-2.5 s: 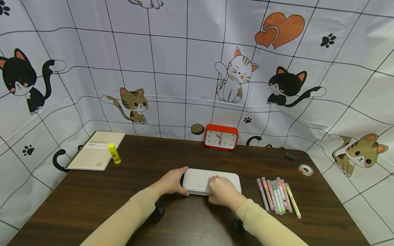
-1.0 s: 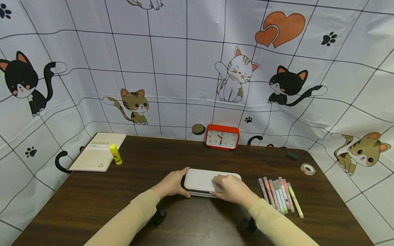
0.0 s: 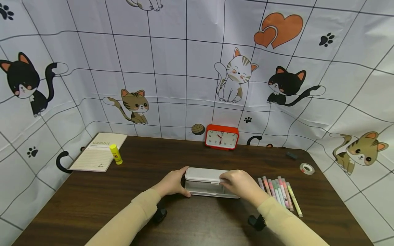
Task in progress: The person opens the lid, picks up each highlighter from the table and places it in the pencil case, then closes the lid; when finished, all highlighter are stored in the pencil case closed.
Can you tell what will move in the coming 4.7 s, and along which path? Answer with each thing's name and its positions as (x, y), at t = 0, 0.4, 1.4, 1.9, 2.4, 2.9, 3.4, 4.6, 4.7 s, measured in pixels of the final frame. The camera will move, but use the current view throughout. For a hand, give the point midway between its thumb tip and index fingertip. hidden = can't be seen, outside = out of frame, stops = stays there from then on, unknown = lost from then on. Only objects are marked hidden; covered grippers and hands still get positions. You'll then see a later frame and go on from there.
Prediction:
right hand: (217, 182) (225, 181) (229, 168) (233, 163) (235, 156) (233, 154) stops

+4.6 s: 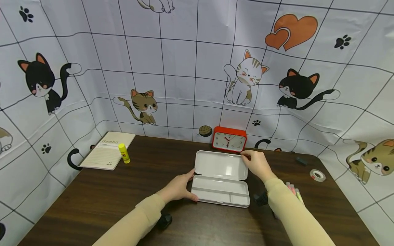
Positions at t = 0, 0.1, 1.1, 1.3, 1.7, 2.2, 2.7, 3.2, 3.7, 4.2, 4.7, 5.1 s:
pale yellow highlighter: (301, 199) (301, 199) (301, 199) (301, 199) (301, 199) (314, 209) (314, 209) (315, 202) (301, 192) (277, 185) (258, 183) (241, 183)
right hand: (239, 155) (239, 154) (273, 175) (282, 183) (299, 197) (302, 204) (305, 205) (308, 201) (293, 191) (271, 185) (254, 183) (240, 182)

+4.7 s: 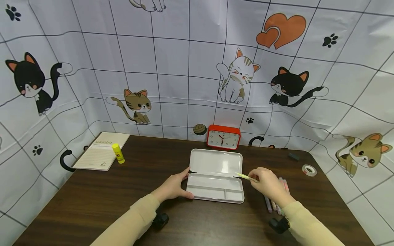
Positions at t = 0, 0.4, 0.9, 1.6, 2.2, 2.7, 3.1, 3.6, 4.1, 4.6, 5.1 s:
pale yellow highlighter: (251, 179) (235, 179) (221, 179) stops
right hand: (248, 179) (234, 179) (222, 179) (218, 177) (228, 176) (241, 178) (256, 182) (270, 187) (283, 192) (291, 192) (293, 196)

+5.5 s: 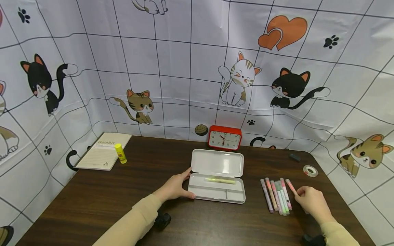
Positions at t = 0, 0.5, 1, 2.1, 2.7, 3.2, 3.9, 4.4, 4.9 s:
coral orange highlighter: (296, 195) (286, 188) (268, 183) (231, 181) (220, 184) stops
right hand: (294, 194) (283, 187) (264, 183) (229, 181) (219, 182) (224, 181) (234, 180) (247, 182) (260, 186)

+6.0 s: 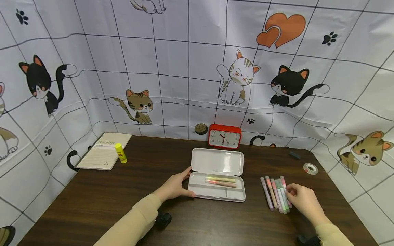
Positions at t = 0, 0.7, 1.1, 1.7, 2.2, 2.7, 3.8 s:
white highlighter with pink cap: (286, 191) (290, 193) (294, 192) (280, 185) (265, 182) (251, 181) (223, 185)
right hand: (283, 191) (288, 194) (293, 194) (279, 186) (263, 183) (249, 182) (223, 183)

